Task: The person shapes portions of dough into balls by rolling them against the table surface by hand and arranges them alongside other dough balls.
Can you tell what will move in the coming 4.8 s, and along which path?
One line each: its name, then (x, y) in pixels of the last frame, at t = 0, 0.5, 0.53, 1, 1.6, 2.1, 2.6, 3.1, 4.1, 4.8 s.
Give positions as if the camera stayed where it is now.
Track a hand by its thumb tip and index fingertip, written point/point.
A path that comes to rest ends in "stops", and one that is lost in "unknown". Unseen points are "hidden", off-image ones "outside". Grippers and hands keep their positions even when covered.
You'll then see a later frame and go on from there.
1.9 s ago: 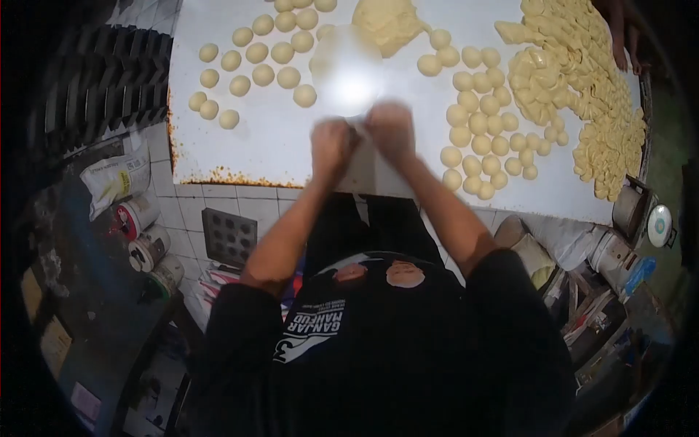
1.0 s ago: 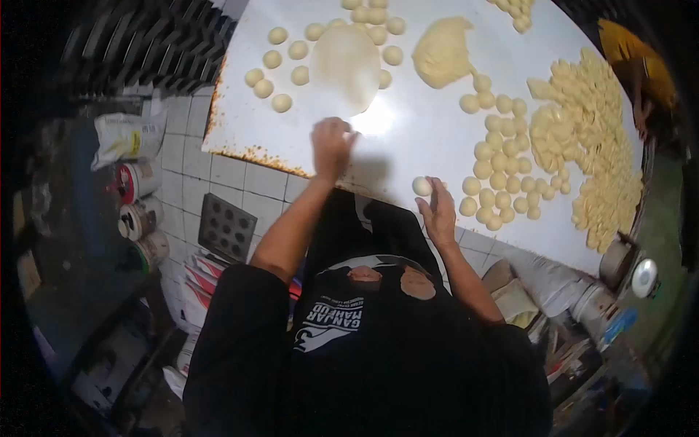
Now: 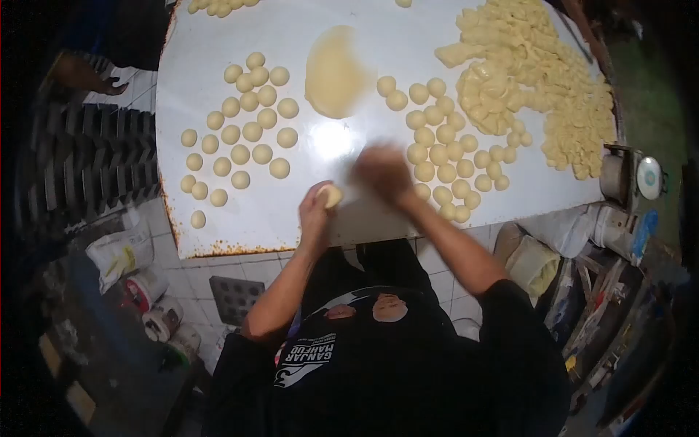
dough ball: (331, 197) hidden hidden hidden hidden hidden hidden hidden (354, 179) hidden
left hand: (325, 189)/(332, 179) (330, 201)/(325, 190) (335, 205)/(330, 197) (319, 220)/(317, 215) (329, 205)/(321, 202) (328, 200)/(326, 193) (320, 221)/(309, 200) (321, 211)/(306, 189) (317, 216)/(303, 200) (386, 119)/(390, 105)
right hand: (357, 166)/(361, 160) (339, 162)/(343, 157) (331, 160)/(336, 156) (331, 179)/(339, 169) (347, 175)/(353, 166) (277, 66)/(289, 47) (318, 170)/(324, 156) (344, 162)/(350, 152) (352, 186)/(346, 165) (423, 90)/(419, 78)

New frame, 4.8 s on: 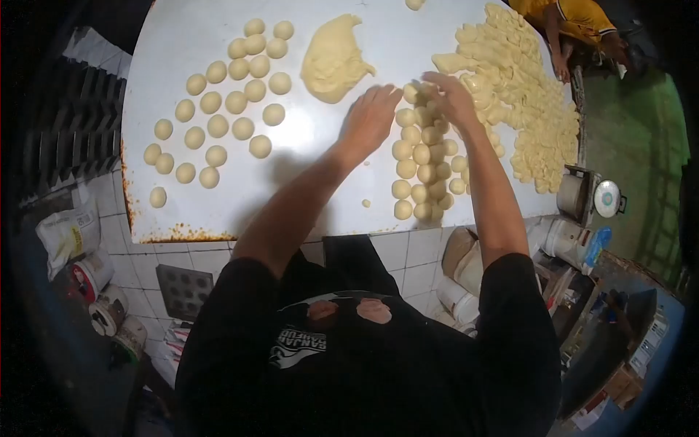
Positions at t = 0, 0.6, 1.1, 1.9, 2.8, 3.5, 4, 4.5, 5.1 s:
dough ball: hidden hidden hidden hidden hidden (359, 229) (343, 217) (329, 206) (332, 207)
left hand: (387, 111)/(395, 98) (298, 203)/(291, 197) (281, 195)/(277, 191) (276, 198)/(269, 195) (156, 123)/(150, 111) (288, 208)/(284, 200) (285, 202)/(283, 198) (266, 202)/(263, 199) (273, 201)/(268, 198)
right hand: (426, 90)/(424, 79) (301, 175)/(307, 171) (292, 181)/(298, 171) (310, 168)/(315, 159) (209, 217)/(206, 200) (366, 227)/(369, 223) (302, 193)/(308, 190) (317, 203)/(323, 196) (317, 207)/(325, 202)

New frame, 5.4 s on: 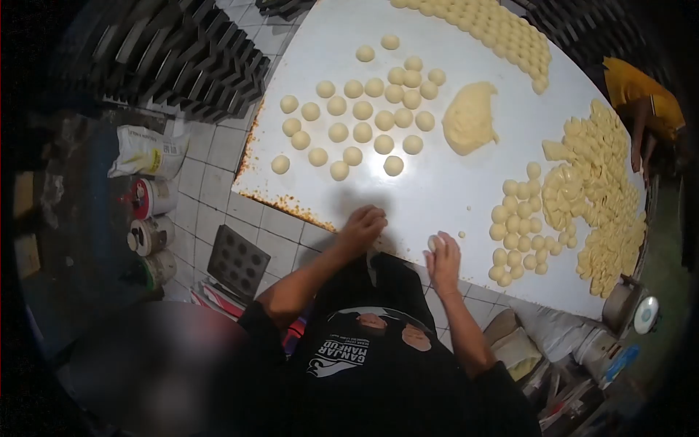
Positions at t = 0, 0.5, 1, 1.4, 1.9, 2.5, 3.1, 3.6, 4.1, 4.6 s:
dough ball: hidden (353, 152) (390, 165) stops
dough ball: hidden hidden hidden (506, 236) (467, 229) (414, 220) hidden hidden hidden (399, 196)
dough ball: hidden hidden hidden (495, 266) (480, 265) (461, 264) hidden hidden hidden (415, 165)
left hand: (387, 227)/(384, 221) (345, 142)/(335, 122) (427, 169)/(427, 150) (495, 245)/(503, 243) (427, 231)/(427, 221) (469, 144)/(472, 137) (429, 229)/(427, 226) (428, 216)/(424, 211) (418, 229)/(419, 222) (412, 209)/(407, 190)
right hand: (427, 245)/(433, 231) (355, 70)/(362, 50) (427, 265)/(434, 261) (500, 284)/(505, 279) (460, 252)/(465, 249) (460, 264)/(472, 264) (442, 239)/(451, 235) (457, 234)/(465, 234) (458, 253)/(465, 242) (441, 184)/(450, 177)

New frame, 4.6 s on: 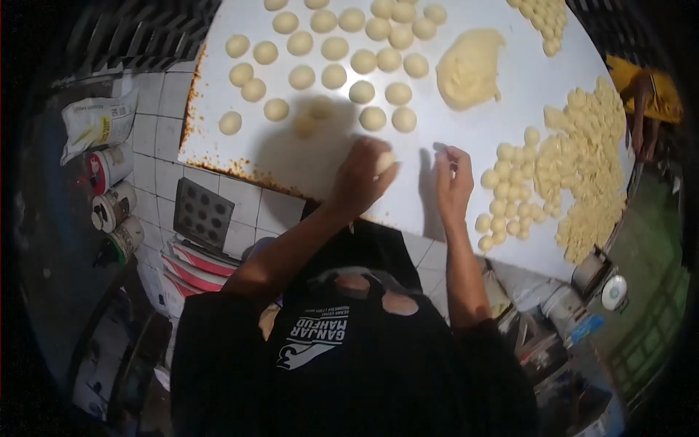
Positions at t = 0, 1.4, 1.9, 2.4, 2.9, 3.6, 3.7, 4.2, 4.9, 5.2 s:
dough ball: (383, 163) (339, 124) stops
dough ball: hidden hidden (474, 230) hidden hidden hidden hidden (259, 140) stops
dough ball: hidden hidden (476, 246) hidden hidden (456, 209) (455, 166) (424, 100) stops
left hand: (398, 178)/(393, 155) (343, 206)/(346, 191) (468, 237)/(474, 232) (403, 197)/(399, 196) (417, 202)/(416, 198) (390, 191)/(390, 183) (389, 190)/(389, 180) (342, 165)/(342, 147) (412, 198)/(427, 181) (395, 193)/(397, 186)
right hand: (435, 151)/(446, 142) (348, 182)/(364, 166) (481, 254)/(485, 254) (439, 215)/(449, 215) (429, 211)/(442, 209) (451, 214)/(463, 198) (451, 177)/(468, 157) (481, 194)/(490, 195) (460, 215)/(472, 213) (437, 208)/(450, 205)

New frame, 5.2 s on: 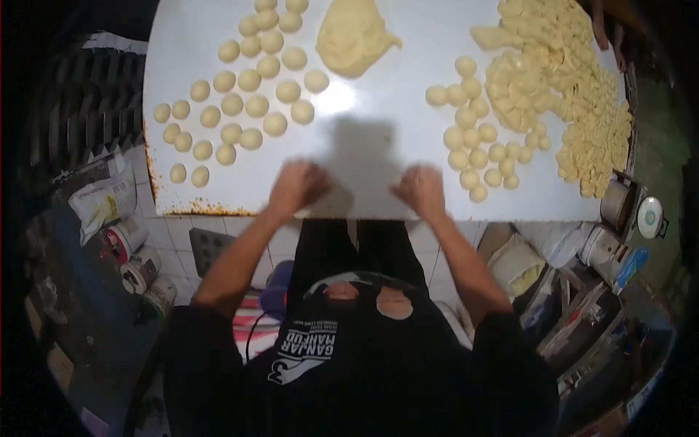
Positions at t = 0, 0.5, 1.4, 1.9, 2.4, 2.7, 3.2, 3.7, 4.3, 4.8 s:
dough ball: hidden hidden hidden (352, 185) (346, 184) (342, 184) (336, 184) (289, 187) (223, 179) (223, 179)
left hand: (333, 181)/(332, 173) (358, 180)/(356, 178) (342, 173)/(337, 166) (324, 203)/(315, 178) (306, 232)/(300, 216) (292, 230)/(286, 215) (299, 261)/(292, 247) (246, 238)/(234, 226) (305, 185)/(299, 165) (410, 202)/(408, 190)
right hand: (388, 181)/(399, 173) (381, 177)/(394, 174) (407, 184)/(413, 173) (333, 189)/(338, 168) (328, 174)/(340, 166) (324, 171)/(326, 163) (328, 178)/(317, 164) (267, 216)/(260, 195) (410, 198)/(414, 195) (453, 215)/(463, 209)

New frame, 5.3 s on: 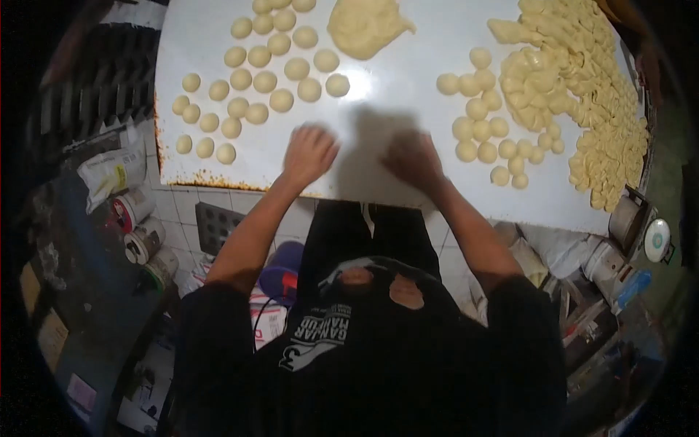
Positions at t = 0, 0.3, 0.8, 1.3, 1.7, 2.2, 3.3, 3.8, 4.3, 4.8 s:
dough ball: hidden hidden hidden hidden (296, 159) hidden (252, 142) hidden hidden hidden
left hand: (339, 152)/(334, 148) (340, 149)/(335, 143) (337, 155)/(330, 151) (327, 149)/(319, 147) (300, 173)/(283, 151) (299, 220)/(284, 204) (267, 181)/(257, 167) (312, 139)/(307, 122) (363, 135)/(352, 121) (326, 135)/(317, 136)
right hand: (385, 164)/(396, 161) (394, 149)/(403, 146) (401, 162)/(412, 157) (303, 108)/(310, 83) (248, 141)/(252, 127) (305, 158)/(309, 145) (260, 150)/(246, 131) (345, 153)/(350, 147) (449, 97)/(450, 95) (373, 101)/(385, 97)

